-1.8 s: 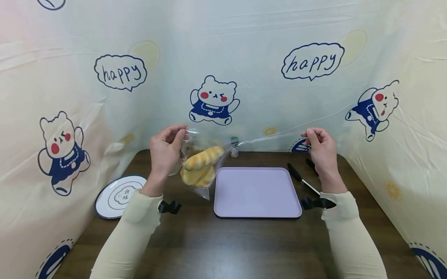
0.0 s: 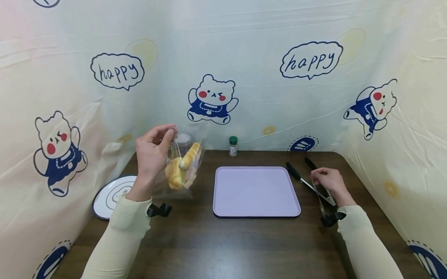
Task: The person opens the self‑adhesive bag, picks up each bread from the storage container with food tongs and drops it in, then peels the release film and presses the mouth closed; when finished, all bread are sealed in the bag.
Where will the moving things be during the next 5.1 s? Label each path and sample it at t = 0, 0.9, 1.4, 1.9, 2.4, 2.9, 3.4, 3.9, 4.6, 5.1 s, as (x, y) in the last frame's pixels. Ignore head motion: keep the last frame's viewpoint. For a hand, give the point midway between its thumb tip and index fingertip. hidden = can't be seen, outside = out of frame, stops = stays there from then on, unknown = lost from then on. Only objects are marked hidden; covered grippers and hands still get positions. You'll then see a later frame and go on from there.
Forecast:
clear plastic bag of bread: (184, 164) (190, 167) (197, 167) (205, 168) (211, 169) (221, 166) (224, 166) stops
left hand: (167, 127) (173, 130) (182, 131) (191, 133) (196, 134) (194, 135) (193, 137) (189, 136) (186, 142) (186, 148)
right hand: (307, 174) (310, 167) (285, 156) (251, 155) (234, 153) (239, 144) (245, 142) (249, 139) (250, 145) (251, 146)

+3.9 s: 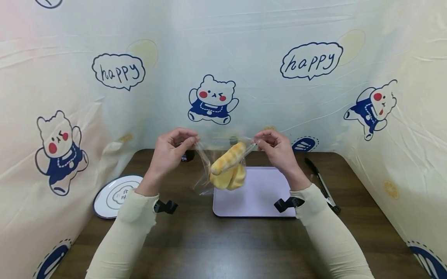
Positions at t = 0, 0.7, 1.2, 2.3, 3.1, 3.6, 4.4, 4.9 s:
clear plastic bag of bread: (226, 165) (226, 166) (226, 166) (228, 166) (238, 170) (241, 170) (244, 166) (242, 165)
left hand: (189, 136) (187, 142) (187, 148) (193, 148) (210, 153) (217, 158) (209, 165) (207, 158)

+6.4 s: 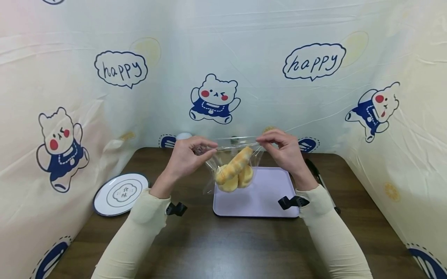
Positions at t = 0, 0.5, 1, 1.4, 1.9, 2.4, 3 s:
clear plastic bag of bread: (233, 167) (232, 166) (234, 170) (240, 169) (244, 170) (207, 175) (184, 184)
left hand: (209, 149) (211, 146) (212, 154) (208, 158) (208, 161) (186, 148) (164, 154)

